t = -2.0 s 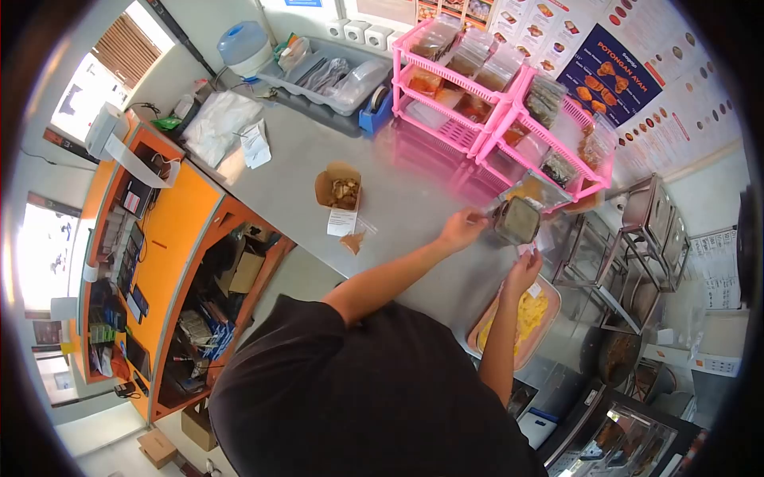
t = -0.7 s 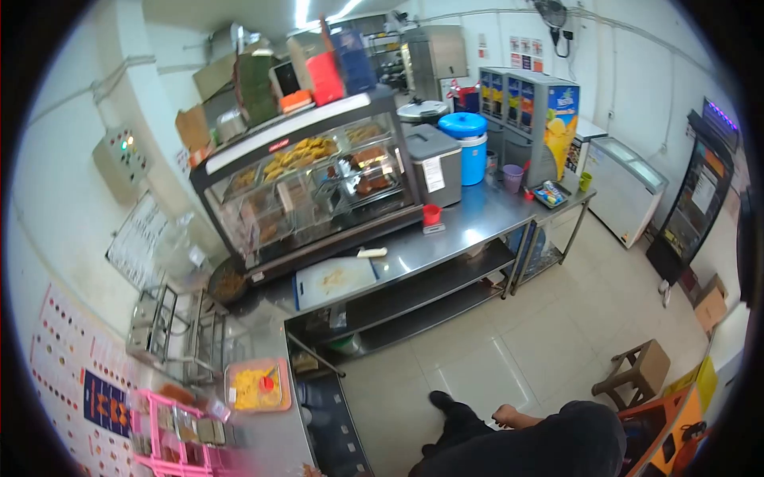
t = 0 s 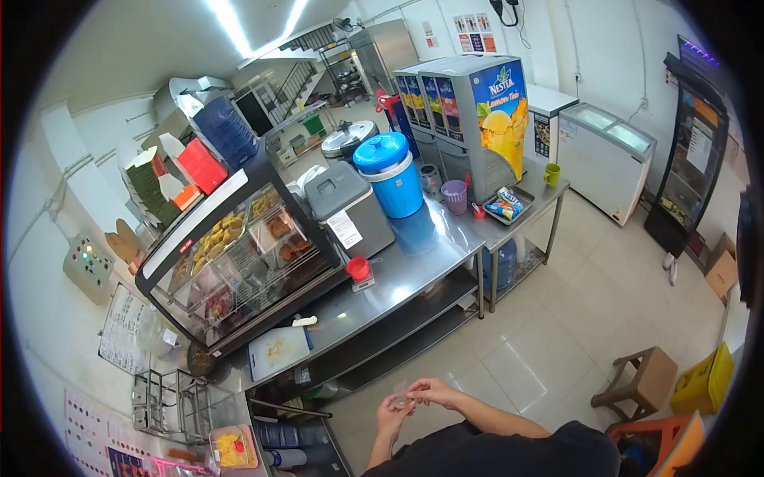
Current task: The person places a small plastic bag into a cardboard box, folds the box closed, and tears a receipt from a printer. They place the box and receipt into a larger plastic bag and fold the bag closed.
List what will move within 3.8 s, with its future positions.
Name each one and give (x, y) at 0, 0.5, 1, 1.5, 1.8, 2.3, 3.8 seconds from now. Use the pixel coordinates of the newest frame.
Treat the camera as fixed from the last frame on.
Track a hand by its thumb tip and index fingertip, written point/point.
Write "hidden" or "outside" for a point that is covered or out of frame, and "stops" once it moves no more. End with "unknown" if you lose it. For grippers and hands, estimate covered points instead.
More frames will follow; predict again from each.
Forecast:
small clear zip bag of orange seasoning: (401, 397) (441, 328) (430, 267) (431, 237) (433, 236) (389, 293) outside
left hand: (411, 404)/(399, 396) (437, 339)/(438, 341) (427, 277)/(431, 278) (428, 245)/(426, 249) (432, 244)/(427, 246) (399, 297)/(390, 307) outside
right hand: (407, 397)/(407, 394) (443, 334)/(444, 335) (431, 273)/(439, 275) (430, 239)/(432, 244) (432, 240)/(438, 244) (396, 292)/(400, 299) outside

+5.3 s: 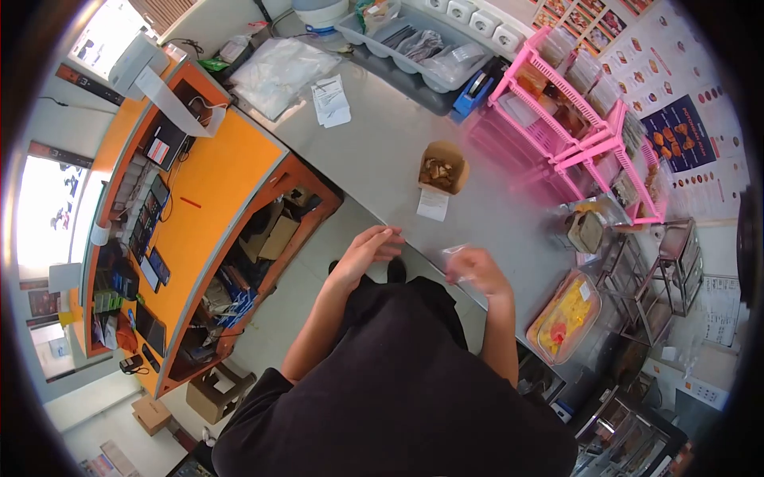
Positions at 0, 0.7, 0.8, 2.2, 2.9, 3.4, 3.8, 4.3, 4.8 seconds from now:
small clear zip bag of orange seasoning: (456, 258) (439, 258) (439, 260) (439, 253) (460, 218) stops
left hand: (387, 230)/(400, 232) (433, 260)/(441, 254) (434, 264)/(440, 255) (420, 250)/(420, 247) (428, 198)/(413, 158) (436, 194)/(436, 166) (432, 187)/(434, 171) (432, 193)/(440, 159) (425, 193)/(440, 165)
right hand: (451, 266)/(450, 272) (455, 259)/(460, 264) (458, 258)/(462, 263) (458, 245)/(453, 246) (452, 197)/(478, 166) (446, 199)/(458, 159) (452, 184)/(459, 161) (447, 175)/(469, 163) (457, 183)/(468, 169)

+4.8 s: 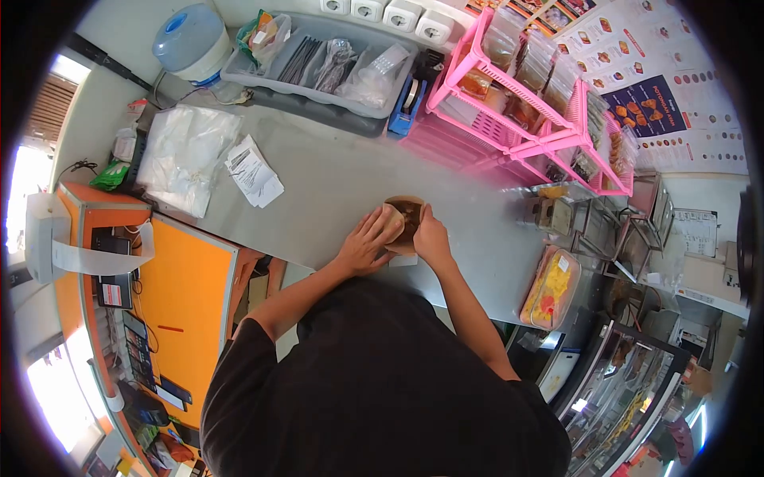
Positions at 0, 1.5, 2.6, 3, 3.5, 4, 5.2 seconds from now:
brown cardboard food box with white label: (403, 223) (402, 220) (401, 234) (405, 241) (402, 236) (398, 230) (410, 242)
left hand: (395, 254)/(401, 222) (387, 251)/(394, 221) (400, 237)/(395, 216) (389, 231)/(391, 220) (405, 234)/(392, 205) (401, 243)/(388, 213) (396, 251)/(393, 233)
right hand: (421, 224)/(427, 203) (406, 217)/(415, 209) (408, 241)/(421, 223) (411, 250)/(425, 228) (405, 249)/(402, 227) (407, 231)/(401, 212) (433, 249)/(444, 239)

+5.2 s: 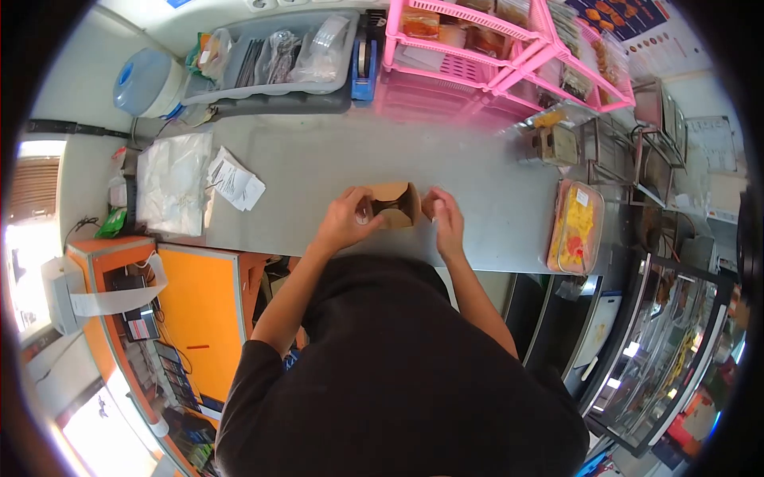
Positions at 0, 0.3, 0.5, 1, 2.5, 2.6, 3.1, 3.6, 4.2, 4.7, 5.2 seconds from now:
small clear zip bag of orange seasoning: (429, 206) (434, 204) (444, 196) (415, 190) (400, 196) (399, 200) (399, 198) (380, 199) (377, 206) (374, 220) (369, 188)
brown cardboard food box with white label: (393, 205) (390, 206) (377, 216) stops
left hand: (381, 218)/(371, 200) (377, 218)/(362, 205) (369, 212)/(353, 193) (384, 210)/(381, 192) (327, 194)/(337, 177) (345, 200)/(360, 183) (364, 209)/(368, 197) (352, 213)/(345, 180) (348, 213)/(347, 188) (335, 235)/(331, 201) (351, 210)/(347, 170)
right hand: (424, 208)/(435, 193) (437, 201)/(449, 191) (443, 195)/(451, 185) (429, 202)/(432, 173) (402, 185)/(399, 185) (400, 189)/(398, 186) (413, 183)/(407, 181) (399, 190)/(393, 183) (390, 193)/(385, 188) (392, 198)/(383, 194) (388, 195)/(385, 172)

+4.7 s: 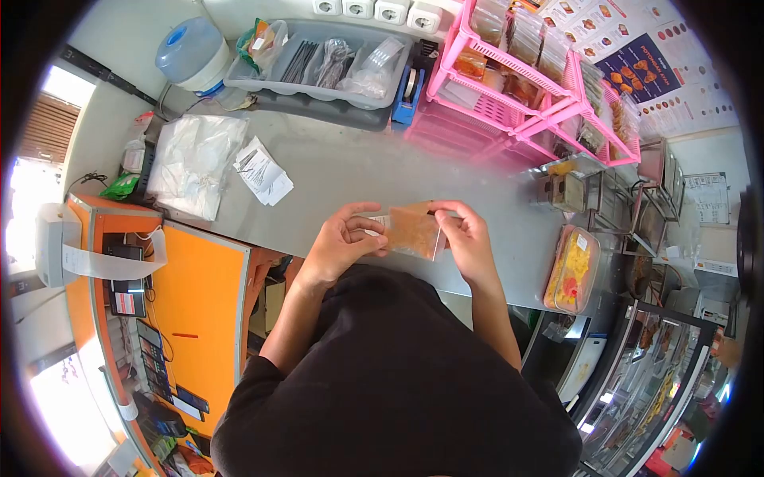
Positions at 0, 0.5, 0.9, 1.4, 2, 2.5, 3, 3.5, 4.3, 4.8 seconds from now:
small clear zip bag of orange seasoning: (414, 233) (418, 202) (410, 213) (412, 228) (409, 229) (407, 218) (389, 217) (412, 219) (406, 222) (404, 226)
brown cardboard food box with white label: (413, 215) (413, 215) (413, 215) (405, 229) (402, 228) (405, 240) (405, 240) (405, 240) (405, 226) (412, 225)
left hand: (383, 238)/(379, 207) (406, 216)/(405, 180) (394, 225)/(392, 202) (388, 248)/(385, 227) (387, 240)/(382, 219) (402, 226)/(399, 224) (391, 213)/(385, 208) (398, 218)/(392, 200) (391, 234)/(385, 218) (390, 235)/(390, 222)
right hand: (438, 214)/(428, 209) (439, 210)/(438, 189) (446, 217)/(440, 211) (417, 225)/(413, 219) (422, 220)/(428, 211) (426, 209)/(431, 197) (398, 223)/(400, 216) (422, 217)/(422, 210) (406, 222)/(416, 219) (405, 227)/(409, 226)

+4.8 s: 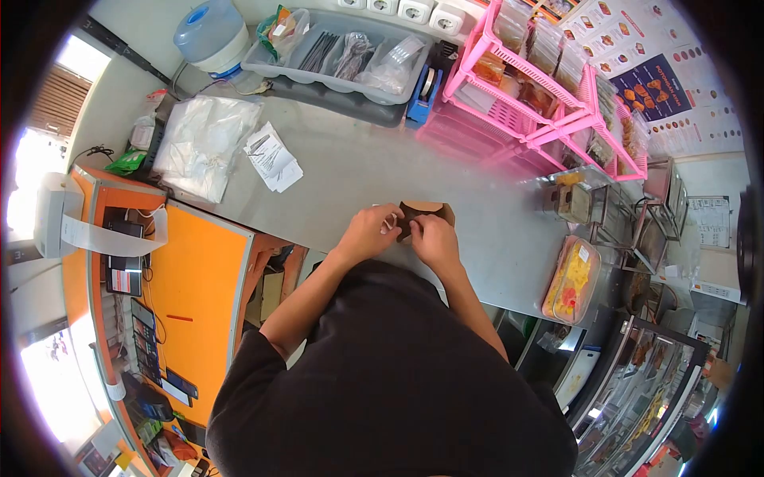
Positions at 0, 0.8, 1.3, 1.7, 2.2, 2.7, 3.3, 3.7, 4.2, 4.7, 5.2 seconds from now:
brown cardboard food box with white label: (424, 219) (423, 221) (423, 215) (423, 217) (427, 218) (429, 217) (422, 217) (412, 225) (412, 227) (429, 234) (429, 238)
left hand: (398, 230)/(400, 217) (407, 247)/(406, 202) (422, 236)/(418, 205) (423, 234)/(419, 195) (418, 231)/(422, 201) (423, 222)/(421, 215) (421, 220)/(419, 216) (423, 217)/(420, 214) (422, 219)/(418, 213) (415, 218)/(413, 210) (420, 228)/(413, 203)
right hand: (414, 223)/(418, 222) (432, 241)/(453, 206) (429, 233)/(437, 201) (430, 233)/(425, 208) (434, 229)/(432, 213) (433, 219)/(436, 213) (432, 221)/(435, 218) (430, 221)/(433, 217) (430, 221)/(433, 219) (421, 223)/(423, 216) (419, 228)/(418, 219)

